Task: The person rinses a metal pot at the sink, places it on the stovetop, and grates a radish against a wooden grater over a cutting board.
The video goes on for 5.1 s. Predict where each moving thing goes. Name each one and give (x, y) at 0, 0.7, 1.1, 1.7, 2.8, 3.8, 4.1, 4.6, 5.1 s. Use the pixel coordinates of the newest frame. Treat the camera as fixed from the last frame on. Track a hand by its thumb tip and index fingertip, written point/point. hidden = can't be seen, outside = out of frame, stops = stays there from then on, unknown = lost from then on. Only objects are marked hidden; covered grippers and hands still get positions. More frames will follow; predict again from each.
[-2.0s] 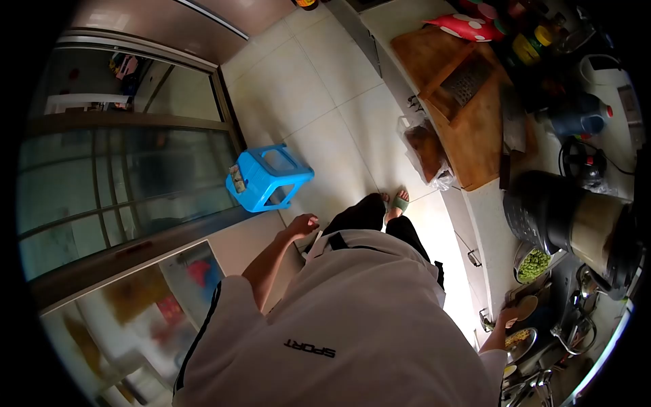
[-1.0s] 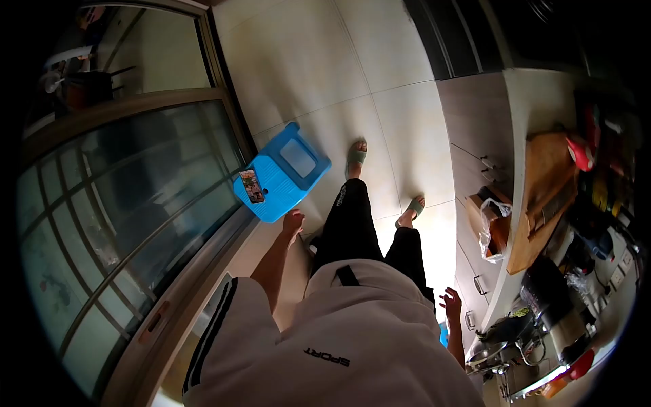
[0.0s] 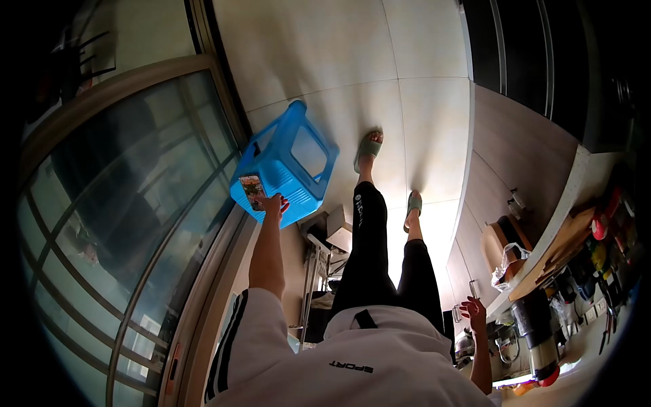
left hand: (280, 194)/(277, 195) (298, 200)/(272, 188) (331, 215)/(308, 199) (381, 192)/(375, 166) (498, 155)/(493, 140) (461, 293)/(459, 288) (459, 302)/(458, 297) (431, 334)/(430, 331) (428, 339)/(428, 336)
right hand: (468, 303)/(468, 297) (463, 303)/(463, 296) (461, 304)/(460, 296) (459, 303)/(461, 296) (457, 293)/(458, 290) (379, 320)/(379, 316) (384, 337)/(383, 333) (380, 333)/(378, 328) (386, 355)/(387, 353)

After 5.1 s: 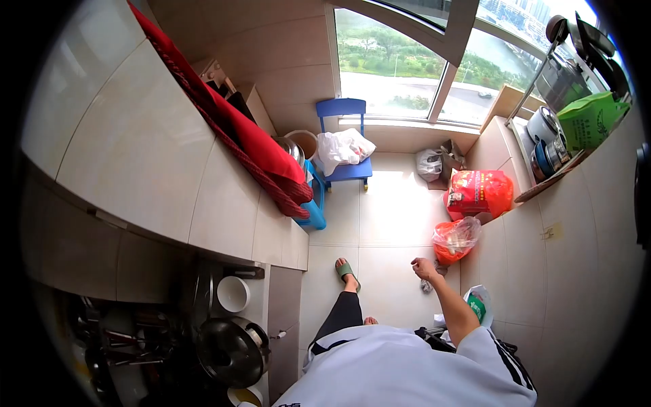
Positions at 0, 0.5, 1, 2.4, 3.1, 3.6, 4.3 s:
steel pot with black handles: (292, 155) (292, 155) (273, 154) (323, 173) (356, 249) (368, 236) (380, 361)
domed steel lid with black knob: (291, 150) (291, 150) (271, 149) (322, 154) (359, 219) (374, 202) (372, 362)
grey-green rag: hidden hidden hidden hidden (316, 273) (332, 259) (328, 258)
left hand: (311, 343)/(311, 341) (294, 236)/(295, 235) (280, 154)/(275, 165) (338, 193)/(331, 194) (388, 261)/(365, 270) (406, 253)/(387, 266) (426, 363)/(411, 376)
right hand: (415, 266)/(412, 264) (348, 198)/(346, 198) (275, 147)/(268, 145) (318, 143)/(313, 141) (336, 205)/(328, 203) (325, 240)/(328, 238) (349, 271)/(341, 272)

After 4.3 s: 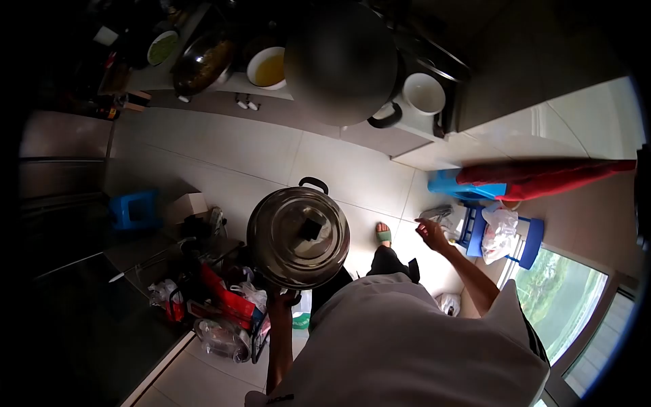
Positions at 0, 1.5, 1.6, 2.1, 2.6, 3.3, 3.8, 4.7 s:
steel pot with black handles: (297, 238) (93, 143) (88, 139) (73, 137) (89, 131) (85, 141) (80, 144) (122, 53)
domed steel lid with black knob: (302, 233) (144, 96) (137, 103) (152, 88) (148, 64) (149, 87) (133, 96) (327, 55)
left hand: (291, 297)/(276, 276) (88, 179)/(84, 179) (81, 173)/(78, 168) (51, 183)/(52, 179) (51, 183)/(54, 180) (54, 187)/(53, 183) (65, 159)/(66, 153) (81, 69)/(87, 64)
right hand: (416, 231)/(416, 221) (131, 88)/(134, 87) (124, 92)/(128, 90) (139, 90)/(137, 76) (128, 79)/(131, 63) (132, 73)/(139, 72) (122, 78)/(126, 77) (318, 21)/(326, 20)

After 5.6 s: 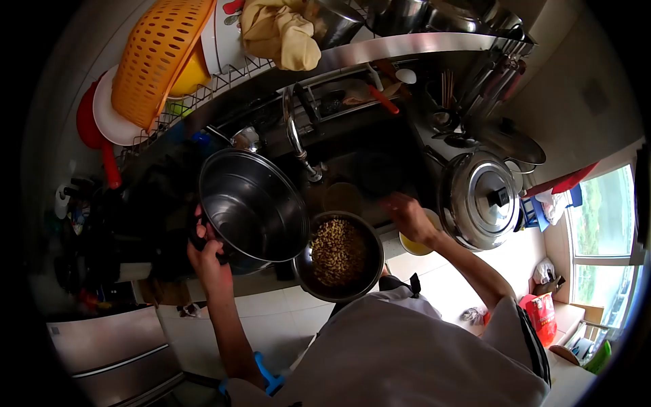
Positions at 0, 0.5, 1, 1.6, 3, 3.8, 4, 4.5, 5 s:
steel pot with black handles: (252, 207) (256, 192) (259, 184) (264, 185) (264, 182) (262, 189) (263, 191) (261, 193) (256, 196)
left hand: (219, 245)/(204, 210) (229, 228)/(212, 194) (231, 219)/(214, 188) (234, 221)/(220, 189) (239, 221)/(227, 192) (237, 227)/(221, 194) (237, 233)/(222, 201) (238, 237)/(219, 203) (234, 239)/(217, 206)
right hand: (388, 215)/(382, 202) (327, 179)/(320, 167) (329, 180)/(329, 173) (321, 180)/(323, 178) (339, 171)/(334, 160) (308, 190)/(305, 170) (289, 197)/(286, 184) (273, 172)/(274, 159) (302, 191)/(305, 177)

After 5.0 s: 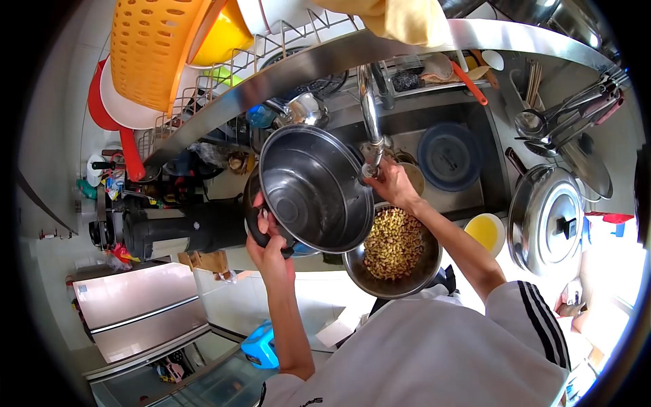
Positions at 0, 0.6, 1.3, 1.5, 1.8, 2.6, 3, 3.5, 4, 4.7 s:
steel pot with black handles: (314, 189) (319, 184) (317, 183) (316, 179) (317, 178) (266, 231) (268, 310) (269, 364) (266, 374) (255, 369)
left hand: (283, 241)/(264, 198) (290, 237)/(270, 197) (280, 240)/(263, 198) (277, 238)/(261, 207) (282, 236)/(264, 192) (246, 296)/(218, 253) (254, 369)/(229, 350) (245, 398)/(232, 391) (260, 383)/(258, 380) (232, 356)/(231, 344)
right hand: (367, 179)/(372, 162) (344, 177)/(337, 176) (367, 176)/(365, 161) (391, 160)/(378, 149) (363, 116)/(357, 110) (416, 160)/(412, 156) (432, 173)/(433, 168) (311, 296)/(308, 292) (268, 360)/(264, 346) (261, 400)/(249, 375)

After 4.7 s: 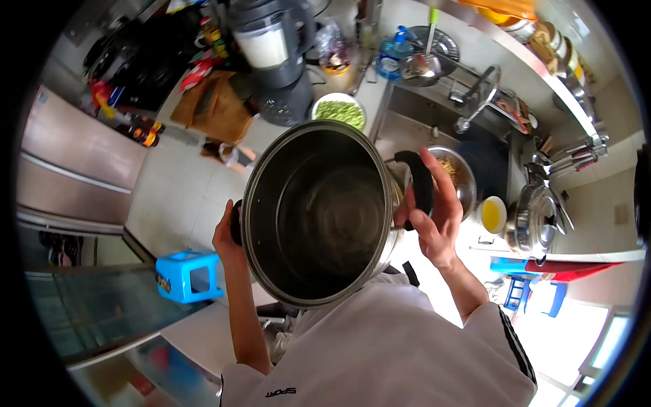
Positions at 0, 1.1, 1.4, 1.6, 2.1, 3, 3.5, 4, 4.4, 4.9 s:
steel pot with black handles: (318, 214) (474, 143) (446, 127) (435, 116) (420, 100) (416, 103) (434, 118) (272, 141) (134, 153) (118, 131)
left hand: (224, 216)/(231, 200) (409, 145)/(413, 141) (397, 144)/(404, 144) (394, 134)/(401, 134) (396, 132)/(403, 132) (395, 132)/(403, 133) (375, 101)/(384, 100) (216, 133)/(225, 127) (108, 178)/(112, 173) (94, 156)/(97, 153)
right hand: (410, 212)/(426, 153) (528, 98)/(543, 86) (475, 61)/(489, 46) (455, 54)/(465, 38) (417, 36)/(423, 21) (405, 31)/(414, 15) (516, 123)/(531, 111) (355, 152)/(368, 141) (162, 130)/(170, 122) (140, 111)/(146, 103)

